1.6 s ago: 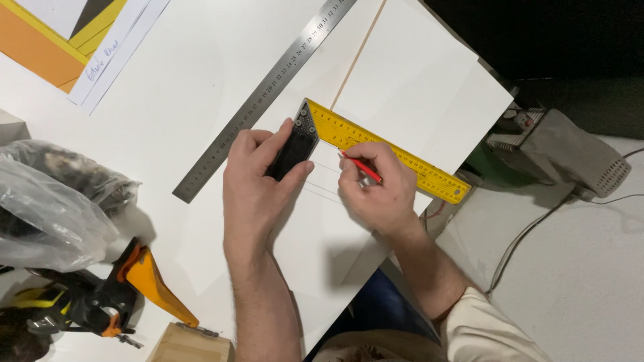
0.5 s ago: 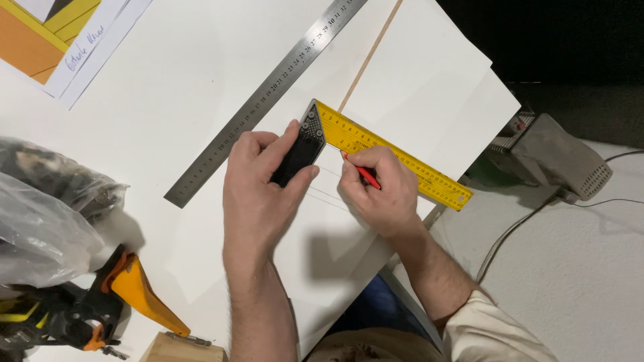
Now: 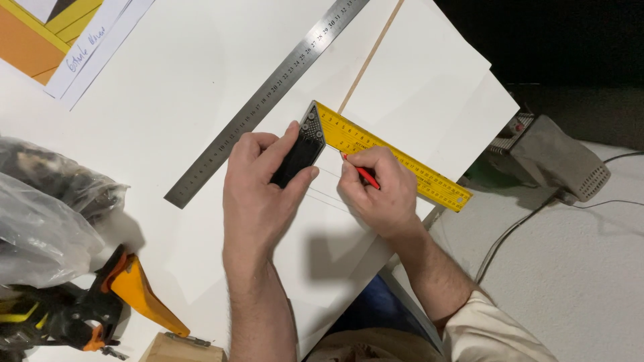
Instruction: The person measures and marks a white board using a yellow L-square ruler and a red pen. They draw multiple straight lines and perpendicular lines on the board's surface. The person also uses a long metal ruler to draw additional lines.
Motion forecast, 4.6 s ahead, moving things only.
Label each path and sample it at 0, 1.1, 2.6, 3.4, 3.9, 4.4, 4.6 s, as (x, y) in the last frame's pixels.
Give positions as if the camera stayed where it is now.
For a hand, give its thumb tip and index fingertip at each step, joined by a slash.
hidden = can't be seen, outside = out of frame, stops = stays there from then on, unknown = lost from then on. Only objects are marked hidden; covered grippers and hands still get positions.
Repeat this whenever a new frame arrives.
yellow L-square ruler with black handle: (364, 144) (364, 143) (364, 145) (366, 148) (353, 173) (346, 188) (346, 190)
red pencil: (366, 175) (371, 176) (366, 178) (381, 192) (337, 253) stops
left hand: (315, 169)/(293, 124) (315, 168)/(293, 124) (312, 170)/(297, 125) (311, 170)/(297, 124) (290, 198)/(284, 159) (289, 212)/(279, 181) (289, 213)/(278, 183)
right hand: (347, 160)/(350, 157) (355, 163)/(356, 161) (356, 163)/(352, 168) (366, 170)/(370, 176) (323, 242)/(322, 241) (326, 238)/(324, 240) (327, 236)/(325, 238)

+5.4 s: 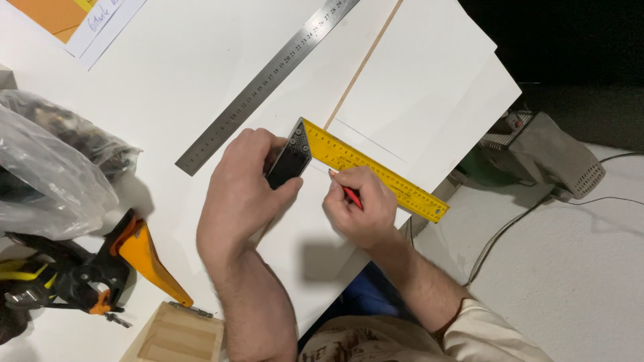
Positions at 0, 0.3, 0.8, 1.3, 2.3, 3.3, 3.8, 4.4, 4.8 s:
yellow L-square ruler with black handle: (348, 160) (351, 160) (350, 157) (351, 156) (345, 150) (376, 231) (416, 148) (386, 128) (382, 129)
red pencil: (350, 193) (351, 198) (348, 189) (346, 191) (347, 219) (489, 87) (509, 78) (479, 30) (479, 19)
left hand: (289, 182)/(285, 154) (292, 176)/(283, 158) (295, 178)/(283, 156) (295, 177)/(281, 155) (299, 169)/(282, 143) (475, 279)/(431, 260) (559, 199)/(501, 152) (478, 142)/(488, 110) (470, 136)/(475, 109)
right hand: (344, 176)/(340, 181) (340, 179)/(342, 186) (340, 174)/(338, 178) (341, 174)/(337, 179) (330, 205)/(330, 208) (451, 118)/(473, 73) (478, 107)/(485, 75) (442, 70)/(452, 36) (439, 58)/(448, 24)

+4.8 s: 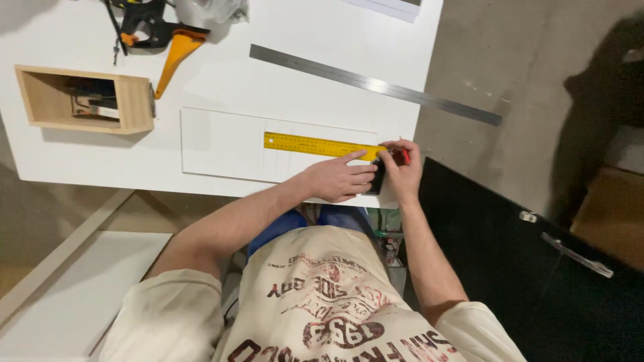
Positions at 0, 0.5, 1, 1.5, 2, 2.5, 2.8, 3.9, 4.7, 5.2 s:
yellow L-square ruler with black handle: (333, 149) (335, 146) (334, 149) (334, 148) (334, 148) (333, 148) (332, 149) (351, 150) (208, 135) (217, 135)
red pencil: (406, 155) (404, 153) (404, 155) (405, 156) (405, 156) (404, 157) (403, 156) (426, 167) (327, 180) (311, 163)
left hand: (358, 196)/(370, 185) (360, 193)/(369, 184) (361, 193)/(370, 185) (361, 192)/(370, 184) (362, 191)/(369, 184) (362, 191)/(369, 184) (362, 191)/(369, 185) (379, 216)/(377, 178) (185, 147)/(164, 137) (186, 143)/(160, 122)
right hand: (381, 151)/(396, 144) (382, 148)/(394, 144) (383, 149)/(395, 144) (383, 149)/(396, 146) (383, 149)/(396, 145) (384, 149)/(395, 145) (382, 149)/(393, 145) (395, 161)/(414, 156) (318, 173)/(317, 172) (300, 159)/(299, 153)

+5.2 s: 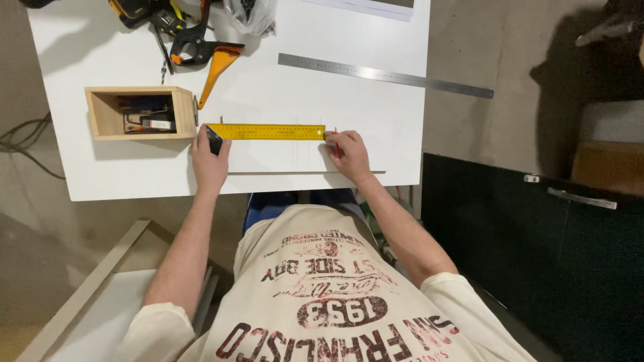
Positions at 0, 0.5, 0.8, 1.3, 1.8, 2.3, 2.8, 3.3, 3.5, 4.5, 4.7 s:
left hand: (228, 141)/(203, 126) (229, 139)/(202, 122) (228, 139)/(202, 122) (229, 138)/(203, 121) (228, 138)/(202, 121) (229, 139)/(204, 124) (228, 141)/(201, 125) (243, 145)/(201, 126) (252, 147)/(223, 128) (254, 148)/(232, 131) (255, 146)/(233, 130)

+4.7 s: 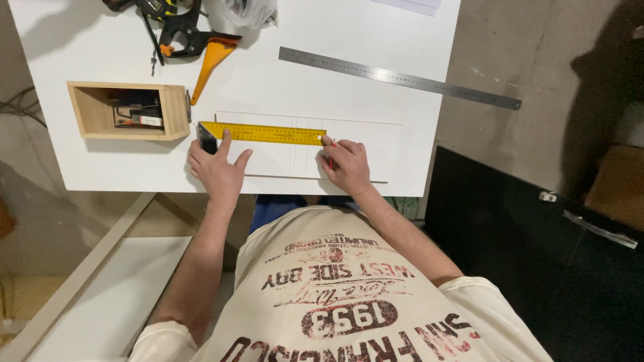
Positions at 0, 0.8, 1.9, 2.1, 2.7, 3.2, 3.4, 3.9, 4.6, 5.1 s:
red pencil: (331, 159) (331, 158) (331, 158) (330, 158) (344, 152) (337, 132) (336, 130) (334, 130) (293, 127) (333, 131)
left hand: (251, 151)/(228, 133) (256, 154)/(228, 134) (256, 154)/(226, 131) (256, 155)/(227, 131) (266, 163)/(231, 132) stops
right hand: (321, 155)/(322, 150) (320, 155)/(322, 151) (319, 154)/(323, 148) (319, 154)/(322, 149) (337, 144)/(330, 136) (329, 131)/(328, 128) (328, 130)/(326, 129) (325, 130)/(325, 128) (285, 128)/(286, 125) (327, 132)/(328, 129)

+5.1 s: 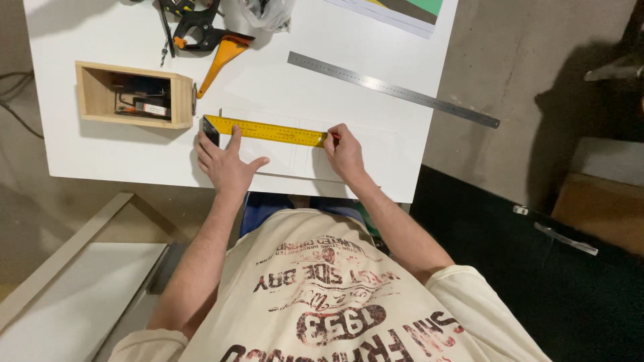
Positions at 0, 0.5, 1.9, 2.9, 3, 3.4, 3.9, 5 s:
yellow L-square ruler with black handle: (255, 130) (253, 129) (228, 163) (289, 149) (289, 144) (288, 135) stops
red pencil: (335, 136) (357, 156) (381, 128) (319, 199) (318, 196) (327, 189) (323, 164) (309, 166)
left hand: (269, 160)/(237, 127) (240, 148)/(212, 125) (192, 184)/(190, 182) (298, 196)/(274, 176) (300, 202)/(279, 167) (303, 193)/(287, 149) (308, 190)/(284, 146) (309, 188)/(285, 145)
right hand: (329, 136)/(330, 134) (348, 152)/(344, 153) (392, 118)/(385, 109) (311, 203)/(312, 183) (310, 201)/(311, 181) (320, 188)/(315, 180) (312, 163)/(310, 158) (300, 164)/(301, 164)

